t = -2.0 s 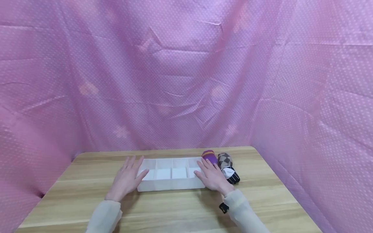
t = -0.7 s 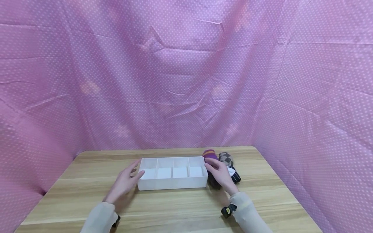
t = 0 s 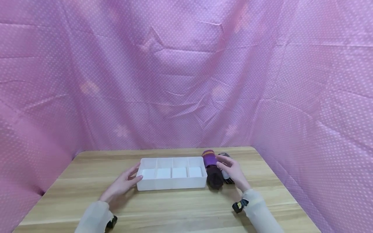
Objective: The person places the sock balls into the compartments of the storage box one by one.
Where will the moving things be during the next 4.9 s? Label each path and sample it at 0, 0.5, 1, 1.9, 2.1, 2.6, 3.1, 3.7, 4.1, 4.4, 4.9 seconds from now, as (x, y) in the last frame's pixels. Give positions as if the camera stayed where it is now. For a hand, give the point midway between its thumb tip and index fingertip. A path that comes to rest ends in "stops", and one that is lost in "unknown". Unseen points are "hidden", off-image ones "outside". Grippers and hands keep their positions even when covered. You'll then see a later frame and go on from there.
black and white striped sock ball: (228, 177) (228, 177) (228, 177) (229, 177) (229, 177) (231, 179) (230, 177) (225, 172) (221, 168) (214, 166) (208, 164)
right hand: (214, 159) (221, 160) (225, 168) (222, 173) (222, 173) (223, 173) (224, 172) (220, 166) (216, 162) (209, 160) (204, 159)

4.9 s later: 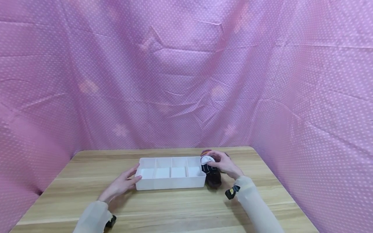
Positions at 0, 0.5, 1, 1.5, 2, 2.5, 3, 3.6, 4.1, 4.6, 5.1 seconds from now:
black and white striped sock ball: (208, 164) (203, 163) (197, 164) (197, 167) (197, 168) stops
right hand: (204, 160) (199, 158) (193, 158) (192, 162) (191, 164) (190, 164) (191, 164) (192, 163) (192, 162) (193, 161) (197, 160)

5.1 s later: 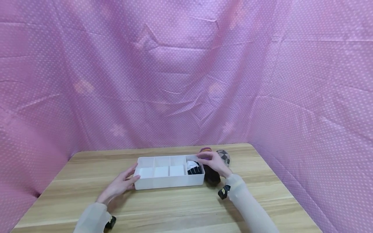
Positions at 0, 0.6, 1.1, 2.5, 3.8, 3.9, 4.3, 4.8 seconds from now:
dark brown sock ball: (212, 177) (212, 177) (212, 177) (213, 174) (210, 164) (209, 164) (206, 162) (198, 162)
right hand: (195, 158) (203, 160) (208, 166) (206, 168) (206, 157) (205, 157) (201, 156) (195, 155)

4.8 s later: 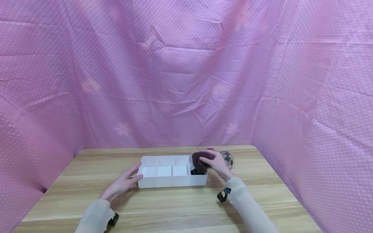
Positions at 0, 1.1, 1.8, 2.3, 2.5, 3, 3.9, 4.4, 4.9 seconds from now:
dark brown sock ball: (200, 161) (186, 161) (181, 162) (181, 163) (181, 164) stops
right hand: (197, 154) (181, 154) (176, 155) (175, 157) (175, 157) (175, 158) (182, 154) (195, 153) (201, 153)

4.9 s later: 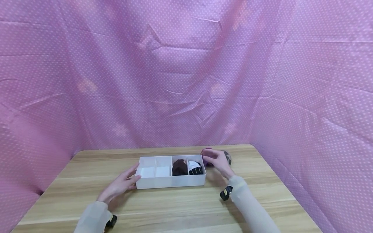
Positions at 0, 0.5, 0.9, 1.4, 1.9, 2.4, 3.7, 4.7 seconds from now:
beige argyle sock ball: (227, 158) (227, 158) (227, 158) (227, 158) (226, 161) (228, 165) (221, 161) (208, 156)
right hand: (201, 154) (206, 154) (213, 152) (221, 150) (219, 153) (218, 157) (215, 153) (203, 148)

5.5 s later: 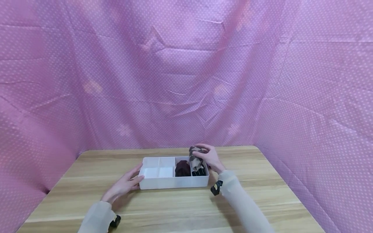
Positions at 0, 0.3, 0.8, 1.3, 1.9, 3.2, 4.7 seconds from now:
beige argyle sock ball: (196, 158) (188, 160) (182, 162) (175, 163) (168, 165) (166, 168) (166, 167)
right hand: (191, 149) (183, 151) (176, 153) (169, 153) (163, 155) (161, 161) (184, 152)

